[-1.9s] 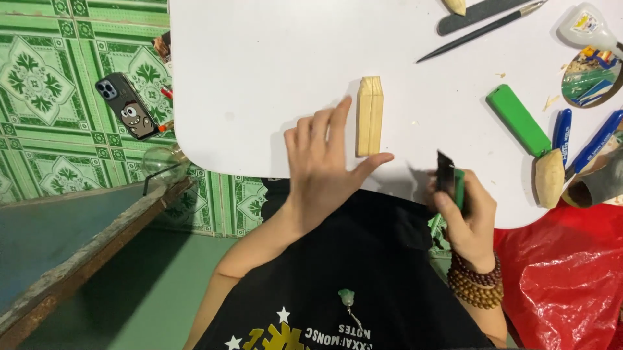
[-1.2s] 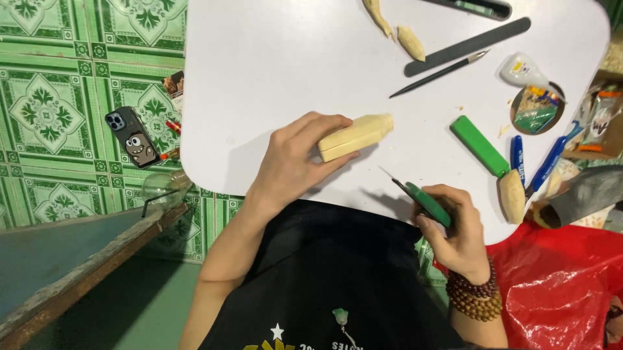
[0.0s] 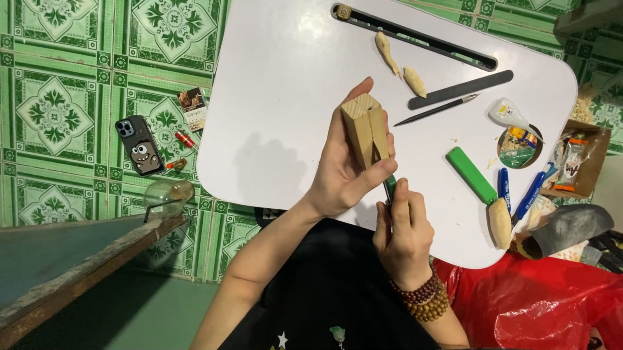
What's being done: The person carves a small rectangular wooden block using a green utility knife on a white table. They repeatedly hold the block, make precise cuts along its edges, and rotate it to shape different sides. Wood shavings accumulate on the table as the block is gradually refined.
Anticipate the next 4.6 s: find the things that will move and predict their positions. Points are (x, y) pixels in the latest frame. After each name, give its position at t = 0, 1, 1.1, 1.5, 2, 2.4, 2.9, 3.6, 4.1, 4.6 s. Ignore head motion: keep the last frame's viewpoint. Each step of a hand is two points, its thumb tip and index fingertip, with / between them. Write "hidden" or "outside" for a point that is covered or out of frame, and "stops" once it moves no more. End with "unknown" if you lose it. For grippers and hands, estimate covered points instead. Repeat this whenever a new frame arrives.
rectangular wooden block: (367, 131) (388, 138) (392, 139) (406, 144) (417, 164) (425, 168) (430, 178) (408, 154) (394, 143) (395, 143)
green utility knife: (390, 190) (402, 203) (406, 208) (409, 213) (438, 211) (432, 222) (429, 227) (415, 202) (404, 191) (405, 192)
left hand: (395, 164)/(371, 82) (415, 156)/(393, 99) (420, 159)/(396, 101) (425, 166)/(404, 109) (438, 212)/(419, 126) (445, 207)/(436, 131) (440, 208)/(440, 151) (399, 163)/(400, 139) (384, 151)/(387, 130) (383, 147)/(387, 129)
right hand: (384, 203)/(401, 177) (387, 216)/(424, 194) (393, 219)/(424, 196) (393, 224)/(427, 208) (419, 219)/(463, 202) (409, 229)/(451, 212) (413, 233)/(450, 221) (407, 219)/(437, 199) (402, 208)/(418, 180) (403, 215)/(418, 187)

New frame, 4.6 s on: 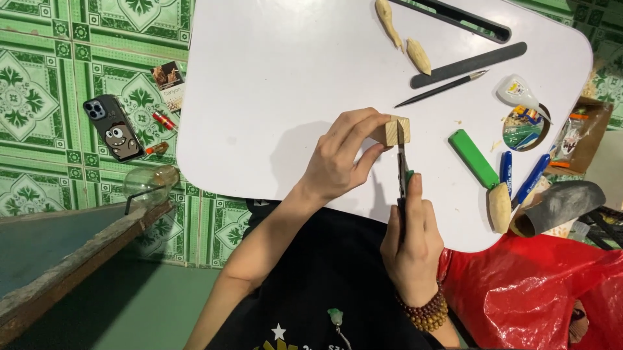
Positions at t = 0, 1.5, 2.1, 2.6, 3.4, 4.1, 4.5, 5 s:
rectangular wooden block: (394, 132) (396, 134) (398, 138) (386, 149) (378, 141) stops
green utility knife: (404, 185) (407, 183) (411, 192) (398, 214) (382, 206) (382, 200) (380, 202) (379, 196)
left hand: (381, 135)/(386, 117) (382, 136)/(386, 120) (385, 143)/(391, 129) (371, 162)/(384, 161) (374, 149)/(370, 107) (373, 131)/(369, 101) stops
right hand: (400, 208)/(418, 181) (402, 204)/(421, 173) (407, 213)/(426, 183) (394, 232)/(413, 209) (378, 231)/(392, 204) (377, 216)/(389, 186) (374, 220)/(387, 191) (372, 211)/(387, 182)

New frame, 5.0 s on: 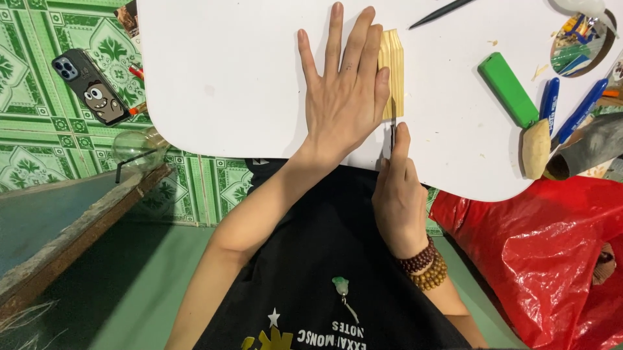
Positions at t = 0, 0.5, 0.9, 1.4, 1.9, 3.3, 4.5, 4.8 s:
green utility knife: (393, 146) (394, 149) (392, 142) (396, 146) (399, 161) (401, 182) (397, 125) (392, 116)
right hand: (385, 164)/(402, 128) (385, 169)/(405, 137) (385, 159)/(402, 130) (386, 165)/(415, 124) (391, 179)/(415, 148) (400, 209)/(418, 181) (385, 142)/(409, 96) (378, 149)/(408, 98)

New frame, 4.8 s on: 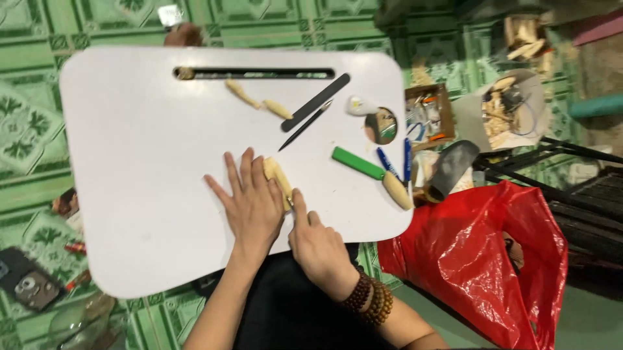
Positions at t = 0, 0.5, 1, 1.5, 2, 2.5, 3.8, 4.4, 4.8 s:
green utility knife: (291, 204) (304, 219) (312, 232) (318, 220) (317, 217) (318, 202) (324, 242) (331, 259) (326, 267)
right hand: (291, 230)/(296, 189) (295, 234)/(300, 189) (290, 273)/(285, 213) (283, 207)/(282, 201) (285, 194)/(284, 195) (282, 185)/(285, 193) (299, 226)/(309, 232) (305, 240)/(306, 250) (300, 252)/(307, 256)

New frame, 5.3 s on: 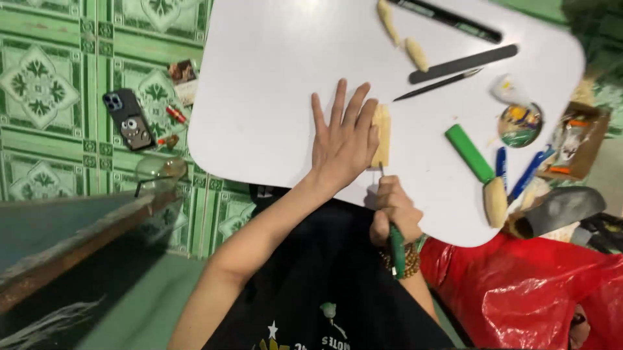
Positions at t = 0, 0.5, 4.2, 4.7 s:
rectangular wooden block: (382, 136) (379, 140) (343, 121) (344, 118)
green utility knife: (395, 238) (421, 274) hidden hidden
left hand: (374, 130)/(374, 102) (374, 132)/(374, 107) (342, 138)/(337, 85) (339, 135)/(335, 87)
right hand: (377, 212)/(375, 219) (406, 244)/(400, 257) unknown

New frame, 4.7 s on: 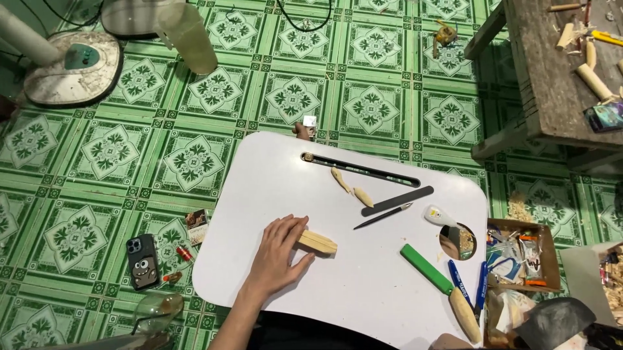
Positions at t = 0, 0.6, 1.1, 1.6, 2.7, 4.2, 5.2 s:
green utility knife: hidden hidden (349, 237) (334, 236) (354, 259) (364, 271) (376, 282)
left hand: (313, 255)/(307, 220) (306, 253)/(308, 225) (303, 245)/(299, 220) (302, 245)/(299, 219) (315, 247)/(306, 217) stops

